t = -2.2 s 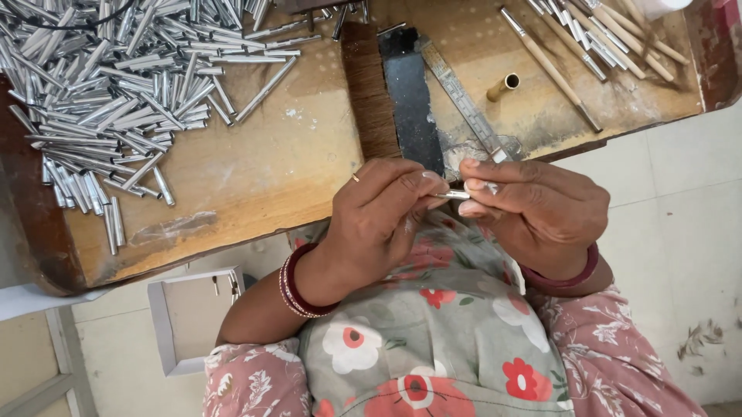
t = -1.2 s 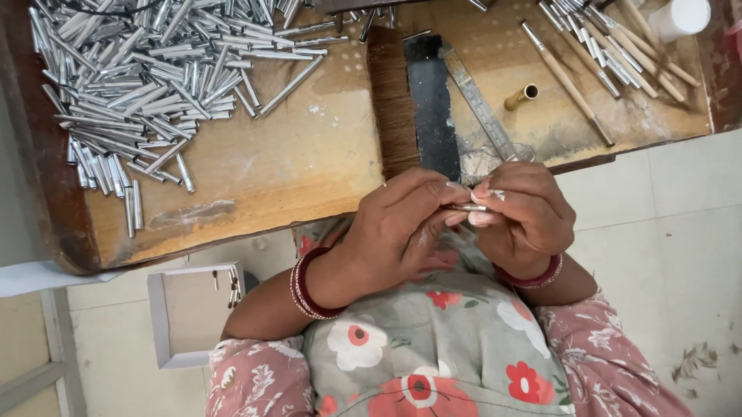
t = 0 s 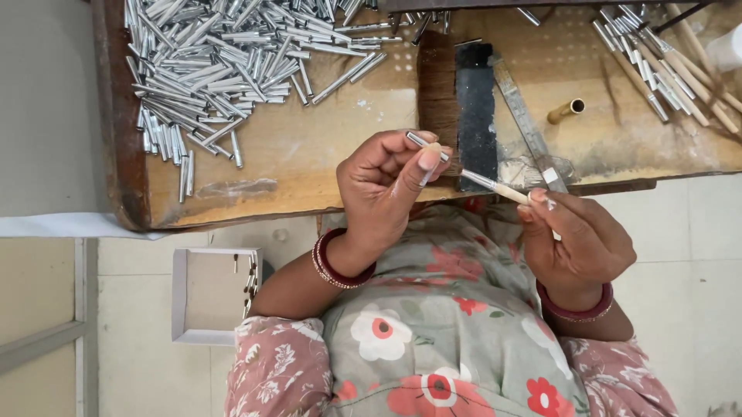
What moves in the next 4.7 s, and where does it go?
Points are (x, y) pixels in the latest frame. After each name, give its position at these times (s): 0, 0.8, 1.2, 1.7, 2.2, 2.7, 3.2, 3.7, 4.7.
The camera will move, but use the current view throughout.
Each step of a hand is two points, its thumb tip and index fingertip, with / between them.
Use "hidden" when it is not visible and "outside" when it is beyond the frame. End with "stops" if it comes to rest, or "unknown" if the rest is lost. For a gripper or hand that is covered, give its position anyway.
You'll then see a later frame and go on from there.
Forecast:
wooden-handled tool with metal tips: (516, 196) (607, 88) stops
silver metal ferrule: (428, 146) (477, 185) (495, 217) (492, 221) (493, 207) (563, 216) (554, 217) hidden hidden
left hand: (426, 157)/(426, 140) (496, 198)/(479, 193) (476, 208)/(481, 200) (470, 202)/(472, 200) (495, 222)/(499, 214) (510, 270)/(505, 243) (516, 269)/(512, 238) (435, 177)/(420, 119) (421, 183)/(423, 152)
right hand: (531, 196)/(539, 194) (523, 195)/(533, 170) (494, 229)/(502, 210) (494, 238)/(510, 221) (478, 259)/(489, 249) (569, 219)/(573, 214) (565, 224)/(565, 216) unknown

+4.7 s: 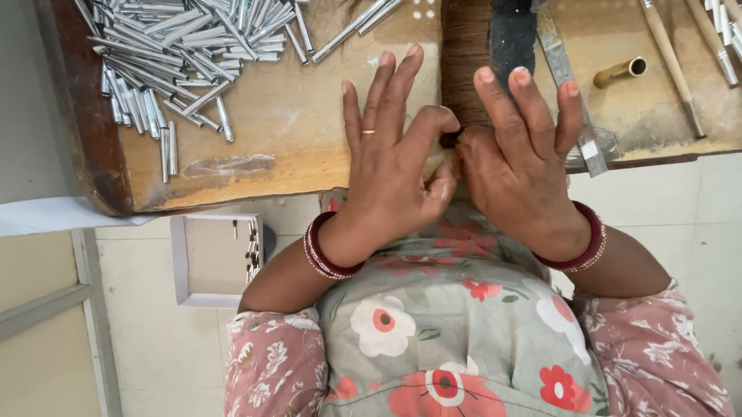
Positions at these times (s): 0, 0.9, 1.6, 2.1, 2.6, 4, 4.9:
small brass tube: (620, 73) (620, 73) (620, 73) (620, 73) (618, 78) (631, 69) (638, 70)
tuft of brown bristles: (451, 139) hidden (559, 176) (651, 118) (622, 79) hidden hidden
left hand: (441, 161)/(447, 126) (518, 175)/(507, 173) (532, 167)/(523, 177) (551, 212)/(549, 195) (584, 98)/outside (435, 105)/(422, 92) (438, 123)/(424, 107)
right hand: (467, 141)/(478, 143) (528, 176)/(544, 174) (590, 171)/(647, 111) (673, 122)/(668, 121) (640, 72)/(640, 81) (593, 82)/(618, 71) (626, 69)/(650, 59)

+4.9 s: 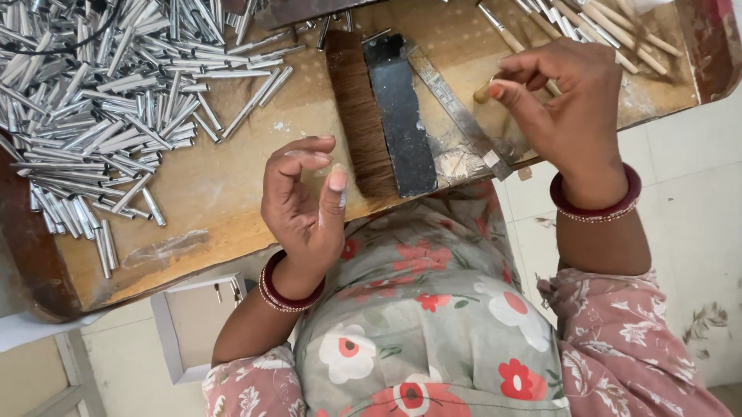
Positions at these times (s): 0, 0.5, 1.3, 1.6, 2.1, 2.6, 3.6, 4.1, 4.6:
silver metal ferrule: hidden hidden hidden hidden hidden (452, 191) (433, 201) (434, 206) (474, 175)
slim silver metal tube: (276, 86) (276, 86) (276, 86) (276, 86) hidden hidden hidden hidden (306, 134)
tuft of brown bristles: hidden (510, 115) (460, 177) (464, 180) (470, 185) (476, 190) (456, 198) (462, 205) hidden
left hand: (338, 175)/(321, 165) (404, 163)/(389, 138) (451, 178)/(452, 183) (372, 132)/(369, 120) (288, 79)/(286, 63) (408, 198)/(427, 179) (404, 202)/(407, 194) (420, 211)/(416, 202) (327, 159)/(328, 137)
right hand: (488, 88)/(504, 76) (529, 108)/(526, 104) (459, 186)/(473, 166) (499, 168)/(510, 154) (511, 148)/(520, 139) (495, 183)/(488, 172) (466, 216)/(475, 175) (467, 282)/(472, 180) (479, 183)/(488, 170)

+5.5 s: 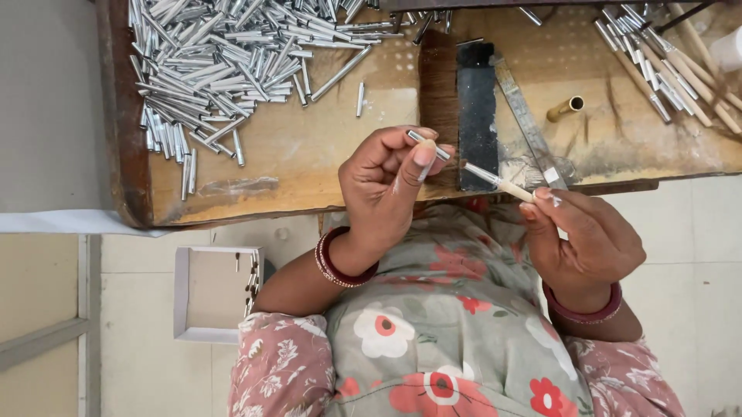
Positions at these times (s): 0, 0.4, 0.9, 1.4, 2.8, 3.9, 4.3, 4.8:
wooden-handled tool with metal tips: (518, 192) (508, 184) (629, 85) stops
silver metal ferrule: (428, 145) (444, 152) (496, 208) (496, 216) (564, 218) hidden hidden hidden
tuft of brown bristles: hidden (422, 140) (485, 198) hidden (555, 202) hidden hidden hidden
left hand: (423, 152)/(427, 137) (444, 162)/(440, 158) (494, 212)/(499, 197) (479, 198)/(480, 196) (514, 268)/(515, 239) (450, 200)/(441, 133) (436, 193)/(415, 124) (416, 179)/(417, 142)
right hand: (527, 196)/(545, 194) (527, 182)/(541, 183) (493, 223)/(507, 198) (495, 226)/(508, 213) (573, 224)/(574, 217) (544, 127)/(559, 114) (464, 194)/(480, 181) (452, 168)/(458, 170)

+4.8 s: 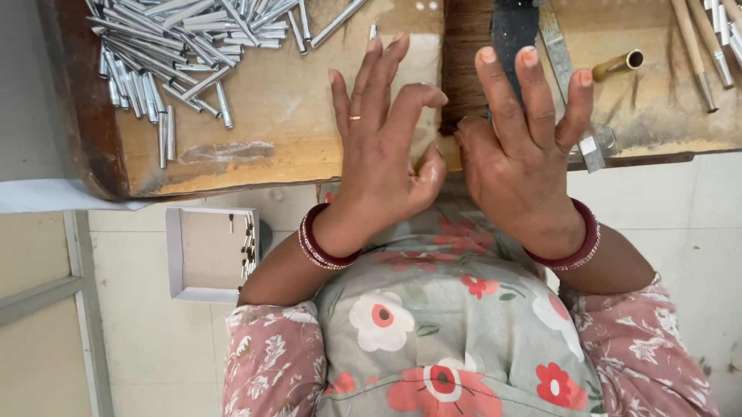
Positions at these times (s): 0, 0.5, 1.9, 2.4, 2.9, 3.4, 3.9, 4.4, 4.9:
small brass tube: (618, 65) (618, 65) (618, 65) (618, 65) (618, 65) (618, 65) (619, 74) (620, 84) (644, 57)
tuft of brown bristles: hidden (460, 128) (532, 169) (520, 171) (497, 168) (651, 87) (620, 80) hidden hidden
left hand: (428, 144)/(432, 99) (452, 136)/(450, 124) (506, 158)/(496, 165) (514, 183)/(502, 181) (472, 159)/(466, 168) (542, 101)/(520, 75) (591, 83)/outside (566, 107)/outside (454, 142)/(465, 38)
right hand: (468, 132)/(475, 135) (469, 125)/(483, 130) (579, 165)/(617, 129) (536, 170)/(539, 168) (484, 185)/(497, 134) (677, 101)/(663, 102) (646, 59)/(643, 71) (572, 147)/(651, 59) (598, 69)/(632, 58)

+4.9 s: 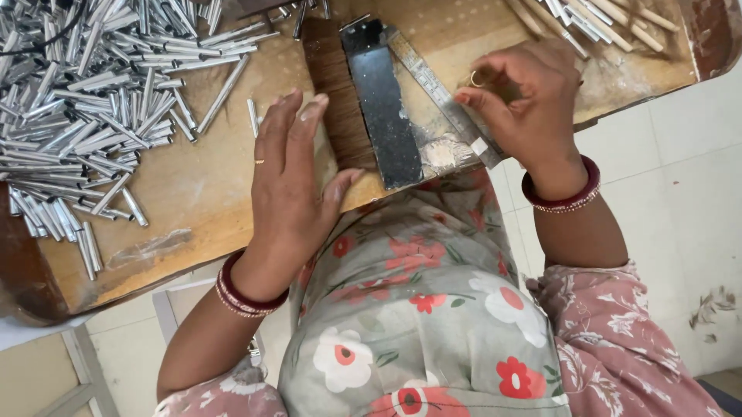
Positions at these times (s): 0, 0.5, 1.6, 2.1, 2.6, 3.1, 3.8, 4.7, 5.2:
small brass tube: (485, 79) (493, 74) (489, 82) (473, 92) stops
slim silver metal tube: (253, 117) (253, 117) (253, 117) (253, 117) (253, 117) (253, 117) (253, 117) (402, 192) (427, 210)
tuft of brown bristles: hidden hidden hidden (497, 64) (483, 164) (444, 175) (445, 189) (448, 175) (451, 199)
left hand: (362, 186)/(326, 108) (288, 158)/(307, 168) (314, 172)/(299, 163) (344, 168)/(325, 153) (465, 171)/(463, 165) (419, 181)/(419, 186) (437, 193)/(440, 196) (393, 190)/(396, 162) (416, 210)/(419, 192)
right hand: (462, 93)/(490, 73) (472, 91)/(492, 75) (462, 95)/(497, 86) (494, 67)/(506, 76) (516, 164)/(508, 158) (499, 182)/(507, 165) (442, 196)/(456, 179) (474, 170)/(476, 167) (467, 196)/(469, 188)

